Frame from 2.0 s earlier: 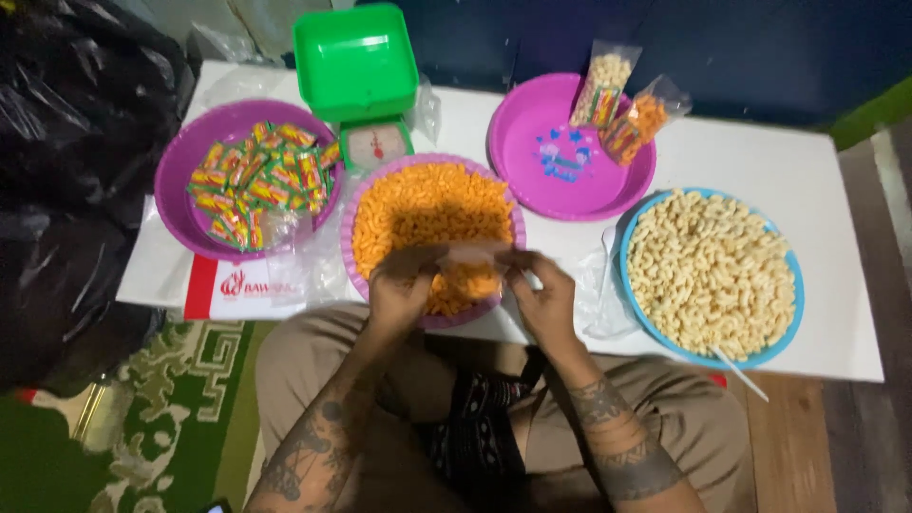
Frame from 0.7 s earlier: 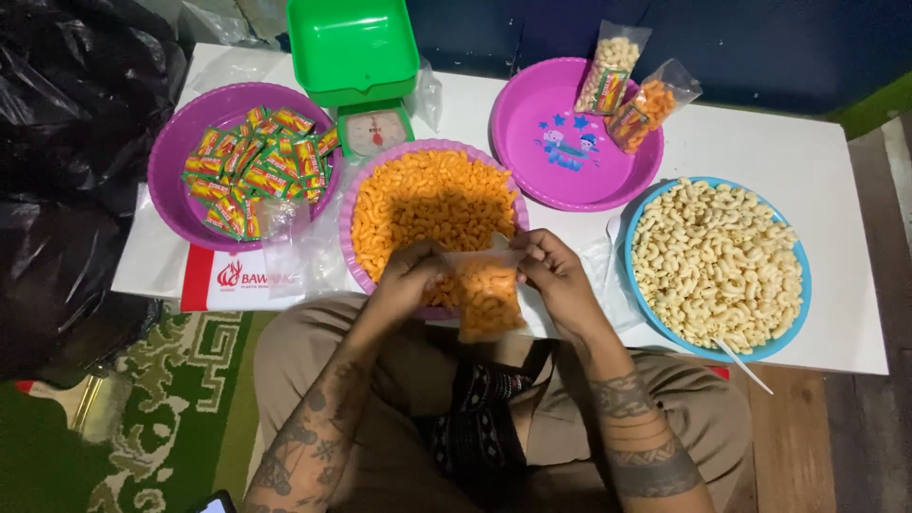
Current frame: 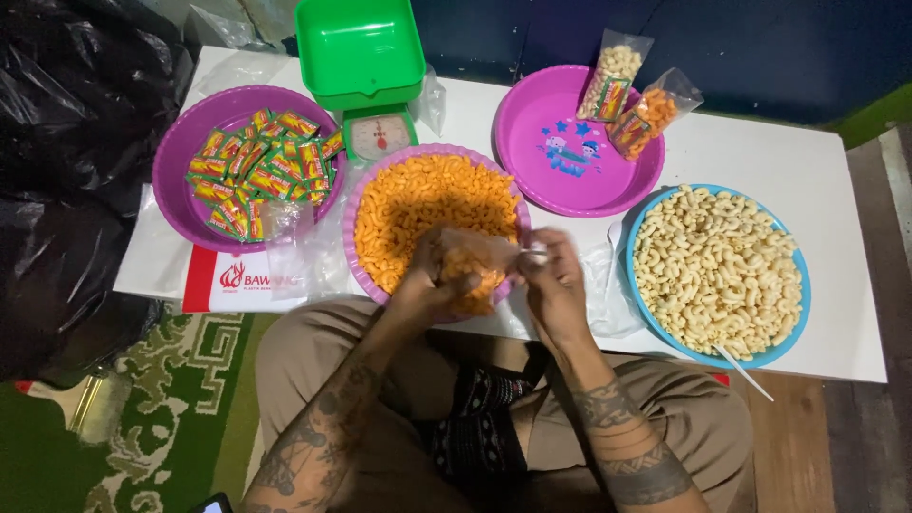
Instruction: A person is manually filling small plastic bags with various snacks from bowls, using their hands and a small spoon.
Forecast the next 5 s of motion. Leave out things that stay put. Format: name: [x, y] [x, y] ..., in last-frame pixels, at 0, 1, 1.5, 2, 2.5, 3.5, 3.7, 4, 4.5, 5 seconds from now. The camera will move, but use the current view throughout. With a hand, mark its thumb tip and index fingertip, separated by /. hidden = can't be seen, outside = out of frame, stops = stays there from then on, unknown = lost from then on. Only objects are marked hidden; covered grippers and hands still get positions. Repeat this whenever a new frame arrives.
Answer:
small clear plastic bag of orange snacks: [470, 268] [402, 221] [399, 221] [418, 230] [419, 231] [432, 243] [434, 246] [428, 244] [395, 240] [415, 244]
white plastic spoon: [527, 252] [526, 248] [534, 251] [541, 238] [517, 243] [526, 241] [517, 246] [522, 241] [507, 229] [482, 243]
left hand: [480, 279]/[444, 225] [418, 236]/[399, 201] [421, 238]/[394, 213] [422, 249]/[401, 220] [423, 248]/[401, 214] [431, 261]/[417, 226] [441, 263]/[424, 229] [430, 258]/[408, 228] [400, 259]/[379, 228] [408, 258]/[400, 232]
right hand: [524, 256]/[537, 237] [567, 272]/[563, 237] [562, 236]/[543, 247] [580, 229]/[558, 234] [548, 238]/[532, 239] [569, 232]/[546, 235] [560, 234]/[536, 240] [566, 228]/[541, 237] [549, 217]/[525, 218] [513, 223]/[493, 231]

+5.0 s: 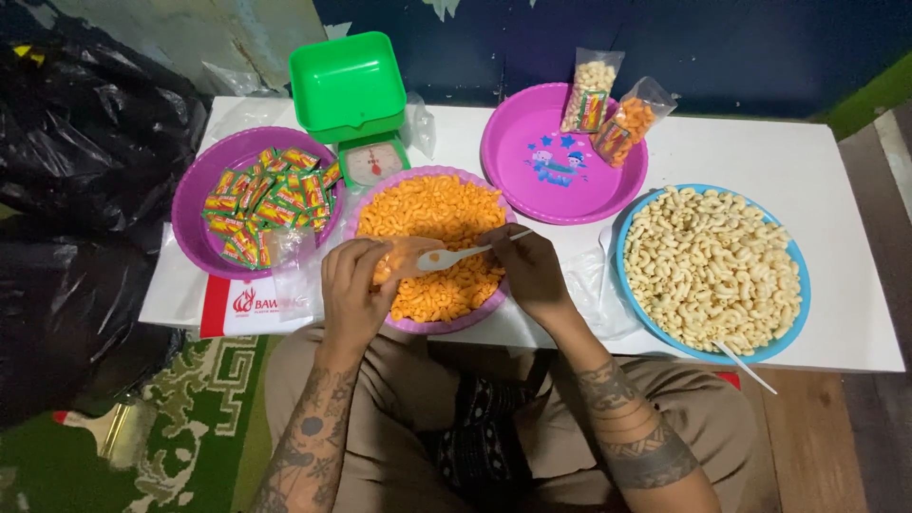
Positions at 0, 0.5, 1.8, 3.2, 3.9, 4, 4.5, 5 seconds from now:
small clear plastic bag of orange snacks: [405, 258] [398, 258] [518, 223] [458, 216] [468, 225] [471, 228] [468, 241] [470, 246]
white plastic spoon: [467, 252] [460, 240] [590, 279] [536, 263] [562, 250] [573, 247] [569, 248] [568, 252]
left hand: [399, 271]/[389, 247] [407, 270]/[391, 245] [530, 245]/[507, 205] [467, 234]/[451, 202] [475, 246]/[460, 208] [477, 248]/[466, 206] [457, 225]/[468, 227] [461, 228]/[481, 231]
right hand: [495, 232]/[478, 241] [489, 211]/[478, 225] [623, 285]/[618, 282] [564, 265]/[556, 263] [599, 255]/[590, 254] [612, 250]/[601, 247] stops

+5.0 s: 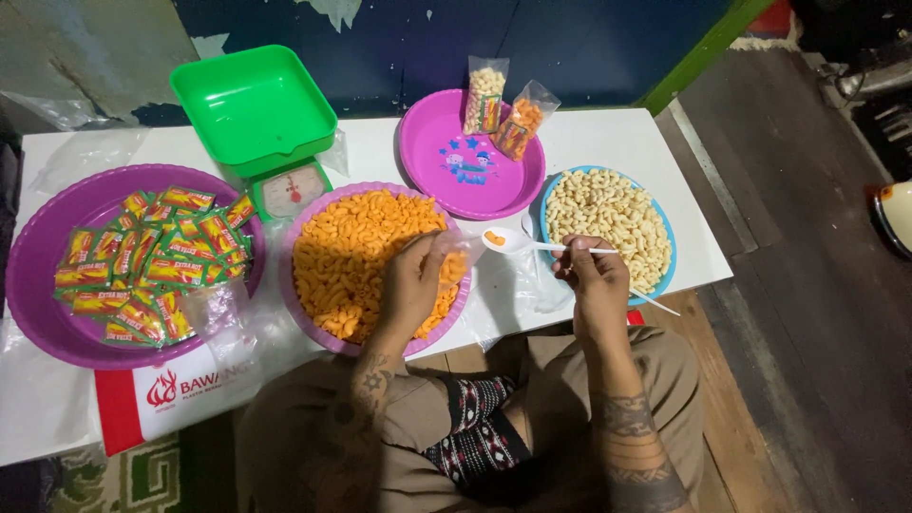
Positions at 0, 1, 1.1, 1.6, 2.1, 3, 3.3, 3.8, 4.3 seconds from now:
small clear plastic bag of orange snacks: [452, 259] [458, 269] [458, 270] [457, 269] [456, 267] [433, 238] [432, 239] [435, 244] [463, 256]
white plastic spoon: [539, 245] [540, 255] [540, 257] [530, 260] [523, 250] [473, 274] [481, 272] [492, 280] [494, 280]
left hand: [440, 244]/[457, 242] [449, 254]/[451, 241] [446, 252]/[452, 246] [447, 249]/[461, 245] [447, 249]/[462, 244] [409, 224]/[421, 216] [404, 220]/[417, 211] [408, 224]/[420, 217] [450, 246]/[457, 239]
right hand: [577, 237]/[565, 240] [575, 249]/[564, 251] [575, 251]/[563, 252] [568, 252]/[558, 255] [561, 235]/[547, 245] [500, 272]/[492, 273] [510, 269]/[502, 271] [510, 273]/[508, 277] [520, 276]/[511, 279]

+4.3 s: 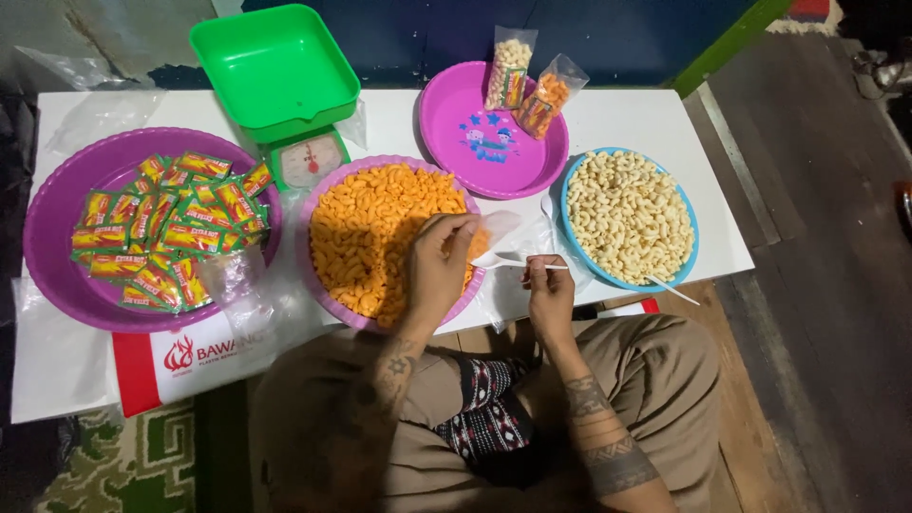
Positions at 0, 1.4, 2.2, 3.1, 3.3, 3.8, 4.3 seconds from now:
small clear plastic bag of orange snacks: [484, 235] [475, 232] [474, 237] [471, 232] [457, 221] stops
white plastic spoon: [512, 262] [517, 270] [544, 231] [551, 220] [560, 228] [502, 253] [534, 253]
left hand: [472, 224]/[479, 218] [460, 216]/[466, 209] [468, 223]/[474, 217] [459, 221]/[464, 213] [434, 204]/[440, 198] [436, 202]/[442, 197] [442, 207]/[447, 200]
right hand: [539, 259]/[530, 262] [553, 267]/[543, 269] [588, 222]/[576, 228] [599, 212]/[583, 219] [606, 222]/[591, 227] [526, 251]/[519, 254] [568, 247]/[556, 250]

